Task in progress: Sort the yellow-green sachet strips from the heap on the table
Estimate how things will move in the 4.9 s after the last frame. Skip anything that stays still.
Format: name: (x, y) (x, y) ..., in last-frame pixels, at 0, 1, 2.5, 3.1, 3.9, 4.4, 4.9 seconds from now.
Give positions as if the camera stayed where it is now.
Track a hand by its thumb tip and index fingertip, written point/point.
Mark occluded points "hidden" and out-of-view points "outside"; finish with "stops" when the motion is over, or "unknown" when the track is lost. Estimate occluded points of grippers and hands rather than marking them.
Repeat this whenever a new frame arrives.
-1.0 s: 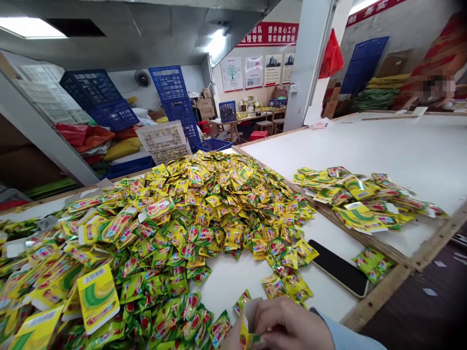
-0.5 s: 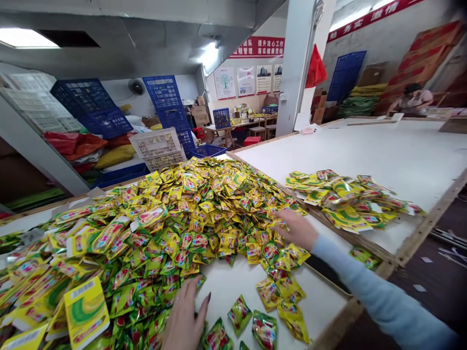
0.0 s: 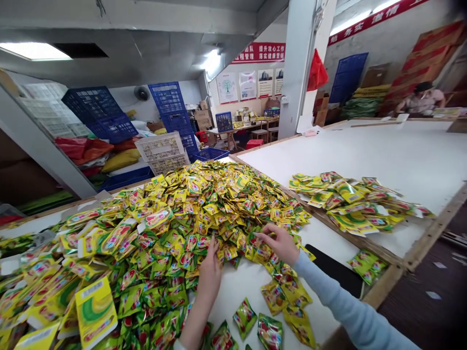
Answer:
yellow carton with green swirl: (96, 311) (96, 313) (242, 326) (334, 191) hidden hidden hidden
small bunch of green sachets: (257, 239) (238, 284) hidden hidden hidden hidden hidden
yellow carton with fruit print: hidden hidden hidden hidden (179, 293) (173, 304) (174, 311)
yellow carton with green swirl: hidden hidden hidden hidden (247, 186) (229, 289) (229, 289)
left hand: (217, 256)/(215, 238) (69, 317)/(77, 288) outside/(250, 290) (213, 189)/(208, 178) (172, 303)/(172, 269) (202, 314)/(203, 297) (254, 340)/(255, 320)
right hand: (255, 237)/(259, 244) (235, 282)/(240, 283) (247, 323)/(250, 339) (321, 190)/(320, 190) (249, 192)/(245, 181) (267, 288)/(261, 269) (275, 288)/(278, 283)

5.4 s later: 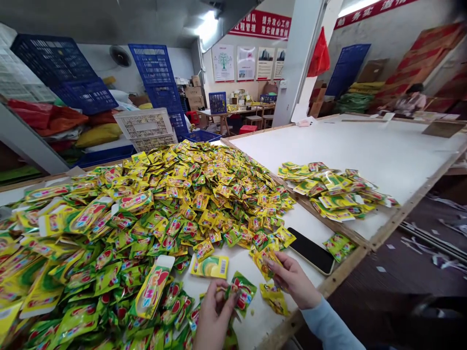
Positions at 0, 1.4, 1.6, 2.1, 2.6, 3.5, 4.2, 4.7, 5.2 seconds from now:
yellow carton with fruit print: (153, 288) (153, 288) (153, 288) (183, 271) (217, 306) (287, 202) hidden hidden hidden
yellow carton with green swirl: (209, 265) (209, 265) (209, 265) (209, 265) (209, 265) (209, 265) (209, 265) (209, 265) (187, 280)
small bunch of yellow sachets: (267, 261) (244, 270) (224, 271) (223, 302) (225, 282) hidden hidden hidden hidden
small bunch of green and yellow sachets: hidden hidden hidden hidden hidden hidden (225, 298) (207, 286) (236, 265)
left hand: (236, 293)/(232, 288) (203, 270)/(202, 257) (201, 270)/(203, 266) (199, 274)/(200, 268) (237, 328)/(231, 319) (213, 305)/(218, 277) (194, 289)/(196, 282) (204, 287)/(203, 279) (191, 285)/(178, 267)
right hand: (266, 263)/(265, 263) (241, 264)/(242, 264) (223, 265)/(226, 266) (215, 310)/(213, 303) (225, 285)/(218, 286) (299, 206)/(297, 207) (232, 293)/(223, 295) (218, 280)/(214, 263) (231, 271)/(236, 272)

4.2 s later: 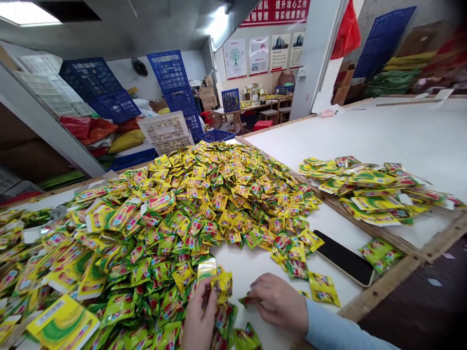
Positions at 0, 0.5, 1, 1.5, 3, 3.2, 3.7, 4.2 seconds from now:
yellow carton with green swirl: (207, 274) (207, 274) (208, 279) hidden outside (312, 264) hidden hidden
small bunch of green and yellow sachets: (248, 301) (230, 287) (258, 269) (248, 266) hidden hidden hidden hidden
yellow sachet: hidden hidden hidden hidden (216, 286) (216, 286) (216, 286) (225, 264)
left hand: (217, 289)/(219, 282) (227, 288)/(226, 280) (213, 284)/(200, 266) unknown
right hand: (255, 297)/(246, 298) (241, 283)/(236, 265) (254, 274)/(259, 275) (250, 271)/(249, 265) (281, 347)/(285, 349) (327, 251)/(321, 249) (227, 269)/(224, 259) (220, 259)/(230, 259)

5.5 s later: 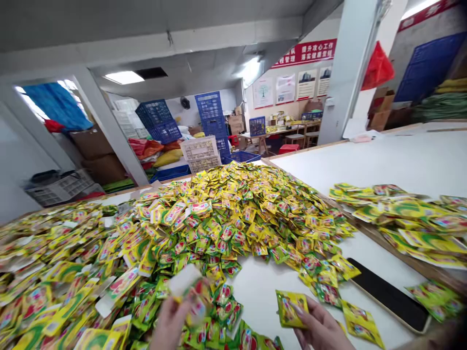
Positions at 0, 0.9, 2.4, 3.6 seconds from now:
yellow carton with green swirl: (191, 295) outside (362, 242) (362, 242)
small bunch of green sachets: hidden hidden (233, 286) (255, 294)
yellow carton with fruit print: (118, 289) (118, 289) (118, 289) (163, 311)
left hand: (191, 296)/(196, 280) outside/(288, 343) (224, 287)/(223, 279) (174, 317)/(173, 306)

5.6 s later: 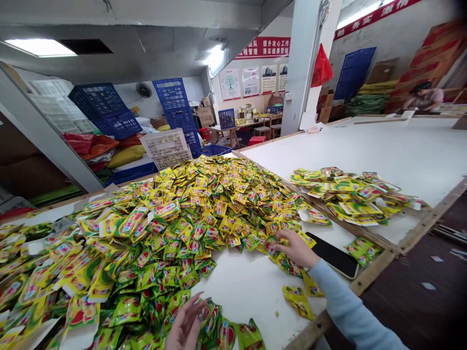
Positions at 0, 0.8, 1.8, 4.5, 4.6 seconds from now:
small bunch of green sachets: (274, 248) (226, 282) (227, 293) hidden hidden
yellow carton with fruit print: hidden outside outside (337, 180) hidden
left hand: (198, 313)/(198, 297) (215, 293)/(220, 282) outside/(151, 344) unknown
right hand: (275, 242)/(278, 242) (233, 281)/(245, 287) (230, 295)/(229, 290) (325, 193)/(334, 174) (319, 198)/(327, 180)

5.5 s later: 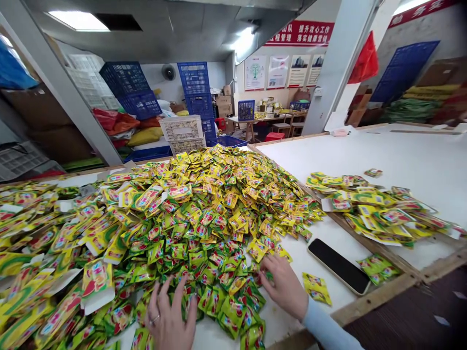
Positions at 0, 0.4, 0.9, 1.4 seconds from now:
left hand: (194, 295)/(190, 277) (223, 284)/(234, 269) (222, 285)/(227, 273) (131, 288)/(139, 269)
right hand: (259, 273)/(258, 270) (260, 291)/(264, 291) (233, 282)/(226, 272) (237, 286)/(236, 289)

